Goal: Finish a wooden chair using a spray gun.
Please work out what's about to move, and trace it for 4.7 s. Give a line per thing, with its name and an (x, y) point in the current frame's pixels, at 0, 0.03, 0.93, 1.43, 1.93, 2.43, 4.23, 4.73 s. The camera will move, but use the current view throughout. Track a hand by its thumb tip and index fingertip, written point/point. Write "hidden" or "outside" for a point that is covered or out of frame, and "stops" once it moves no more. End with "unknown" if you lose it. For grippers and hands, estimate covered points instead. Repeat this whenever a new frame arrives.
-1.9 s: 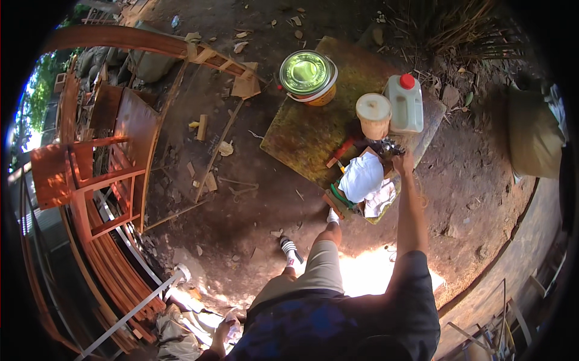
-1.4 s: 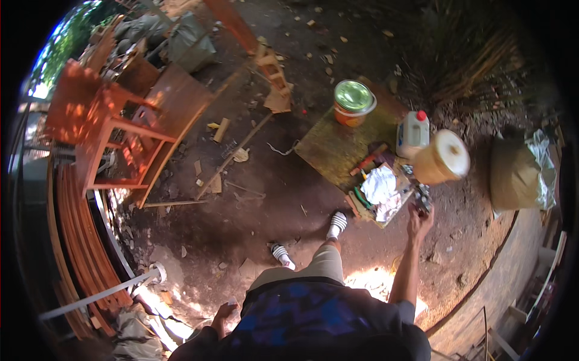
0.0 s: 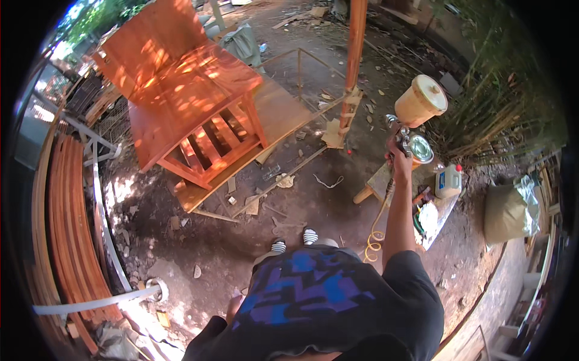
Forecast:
spray gun with cream paint cup: (409, 114) (411, 117) (405, 275) (401, 220) (411, 155) (416, 150) (366, 323) (379, 321)
round cream paint cup lid: (432, 92) (434, 97) (434, 273) (426, 207) (441, 139) (448, 137) (387, 323) (402, 316)
white wiping rag: hidden hidden (246, 225) (219, 248) (227, 263) (234, 265) (264, 230) (273, 245)
left hand: (240, 296)/(240, 299) (237, 291)/(238, 294) (253, 220)/(253, 219) (227, 243)/(227, 245) (228, 254)/(230, 256) (235, 257)/(237, 259) (276, 227)/(276, 228) (284, 240)/(282, 241)
right hand: (390, 142)/(390, 143) (390, 146)/(390, 147) (373, 290)/(376, 286) (379, 241)/(379, 243) (390, 177)/(389, 180) (394, 172)/(394, 172) (339, 329)/(340, 328) (351, 335)/(351, 333)

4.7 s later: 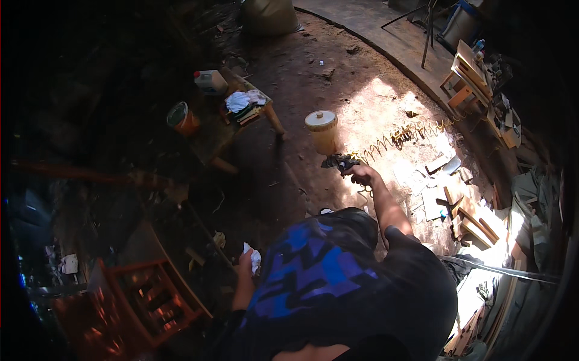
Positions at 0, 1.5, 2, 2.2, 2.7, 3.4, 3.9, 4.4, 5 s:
spray gun with cream paint cup: (327, 144) (243, 145) (195, 151) (187, 150) (207, 142) (263, 121) (193, 140) (176, 142) (176, 155)
round cream paint cup lid: (320, 119) (225, 134) (185, 148) (178, 147) (200, 133) (274, 108) (184, 146) (166, 132) (166, 144)
white wiping rag: (252, 258) (239, 172) (185, 157) (178, 155) (192, 161) (229, 104) (222, 106) stops
left hand: (251, 247)/(254, 248) (239, 151)/(212, 147) (188, 142)/(174, 148) (181, 142)/(170, 147) (187, 155)/(190, 160) (235, 116)/(228, 111) (193, 135)/(183, 136) (181, 135)/(170, 136) (181, 147)/(171, 145)
right hand: (345, 174)/(344, 174) (272, 156)/(267, 154) (213, 158)/(208, 152) (203, 157)/(199, 150) (211, 150)/(210, 143) (259, 134)/(262, 131) (204, 152)/(201, 140) (163, 140)/(166, 119) (168, 147)/(160, 141)

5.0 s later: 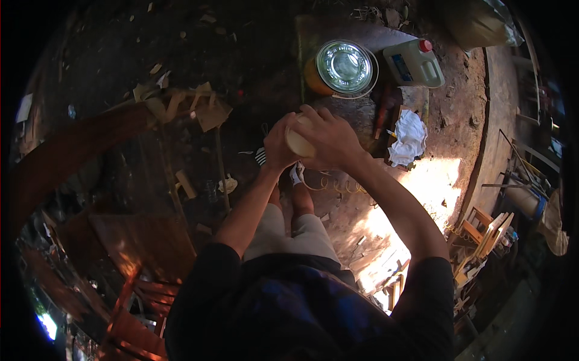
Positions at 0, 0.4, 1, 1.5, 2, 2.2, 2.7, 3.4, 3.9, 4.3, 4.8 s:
spray gun with cream paint cup: (294, 152) (287, 135) (272, 122) (281, 126) (278, 124) (279, 123) (278, 122) (280, 107) (284, 93) (286, 88) (294, 86)
round cream paint cup lid: (301, 137) (322, 136) (351, 134) stops
round metal can lid: (346, 66) (346, 66) (346, 66) (346, 65) (345, 65) (344, 65) (407, 81) (372, 105) stops
left hand: (311, 142)/(294, 115) (298, 136)/(276, 110) (285, 125)/(262, 103) (292, 130)/(268, 106) (292, 128)/(269, 107) (292, 126)/(269, 104) (293, 126)/(271, 103) (293, 110)/(272, 91) (294, 100)/(274, 79) (295, 97)/(275, 75) (300, 96)/(282, 73)
right hand: (304, 154)/(294, 118) (327, 157)/(320, 117) (356, 102)/(379, 87) (319, 72)/(342, 40) (317, 71)/(340, 40) (317, 70)/(341, 39) (389, 71)/(420, 59) (379, 76)/(379, 71) (379, 58)/(373, 60) (389, 61)/(383, 65) (385, 56)/(381, 61)

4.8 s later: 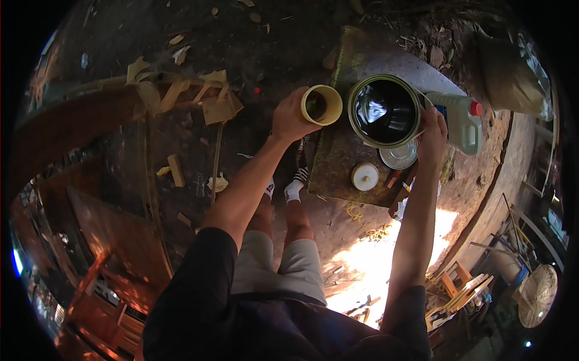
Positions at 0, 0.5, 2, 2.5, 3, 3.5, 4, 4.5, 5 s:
spray gun with cream paint cup: (319, 108) (316, 108) (310, 112) (310, 111) (317, 110) (337, 105) (289, 130) (269, 164) (266, 173)
orange varnish can: (384, 111) (373, 108) (348, 110) (350, 109) (371, 104) (387, 107) stops
left hand: (323, 121)/(311, 89) (320, 122)/(306, 91) (316, 126)/(299, 97) (317, 125)/(299, 97) (324, 123)/(303, 95) (340, 121)/(325, 87) (308, 143)/(285, 114) (290, 173)/(262, 146) (281, 188)/(255, 155)
right hand: (433, 107)/(425, 110) (428, 103)/(422, 104) (413, 103)/(408, 105) (413, 102)/(410, 103) (427, 102)/(421, 103) (431, 106)/(422, 103) (385, 155)/(396, 145) (355, 182)/(382, 165) (409, 195)/(420, 202)

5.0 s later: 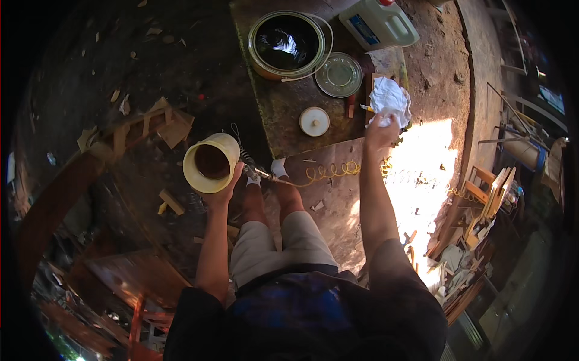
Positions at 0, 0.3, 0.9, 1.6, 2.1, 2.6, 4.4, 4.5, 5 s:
spray gun with cream paint cup: (219, 160) (224, 162) (222, 172) (237, 171) (250, 172) (249, 166) (278, 185) (277, 184) (287, 169)
round cream paint cup lid: (315, 122) (315, 122) (315, 122) (315, 122) (315, 122) (310, 121) (267, 197) (274, 196) (271, 177)
white wiping rag: (390, 112) (393, 115) (254, 150) (263, 128) (392, 114) (387, 115) stops
left hand: (239, 166)/(203, 150) (248, 170)/(213, 150) (263, 178)/(227, 145) (265, 176)/(233, 144) (272, 182)/(237, 150) (268, 172)/(236, 147) (296, 189)/(272, 148) (296, 181)/(274, 145) (300, 180)/(266, 159)
right hand: (376, 115)/(392, 117) (399, 123)/(404, 128) (261, 126)/(253, 121) (282, 112)/(274, 111) (402, 116)/(403, 115) (310, 134)/(318, 105) (281, 214)/(250, 186) (279, 213)/(257, 178) (373, 127)/(380, 117)

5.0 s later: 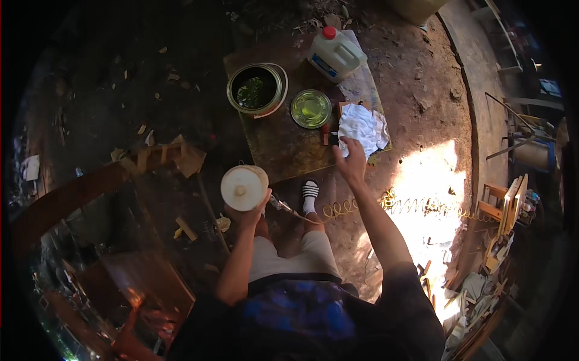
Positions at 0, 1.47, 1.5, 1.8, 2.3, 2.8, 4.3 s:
spray gun with cream paint cup: (258, 184) (408, 192) (408, 193) (426, 196) (433, 203) (439, 209) (340, 347)
round cream paint cup lid: (242, 189) (444, 198) (444, 199) (466, 211) (475, 227) (483, 263) outside
white wiping rag: (358, 134) (350, 138) (349, 137) (346, 133) (343, 151) (259, 279) (340, 352)
left hand: (267, 193)/(242, 177) (348, 137)/(336, 130) (345, 136)/(334, 130) (341, 137)/(328, 131) (330, 143)/(327, 144) (252, 281)/(252, 281) (336, 354)/(334, 351)
right hand: (335, 147)/(342, 138) (390, 212)/(396, 208) (391, 213)/(396, 209) (405, 221)/(410, 217) (414, 228)/(421, 218) (409, 241)/(408, 235) (359, 344)/(353, 340)

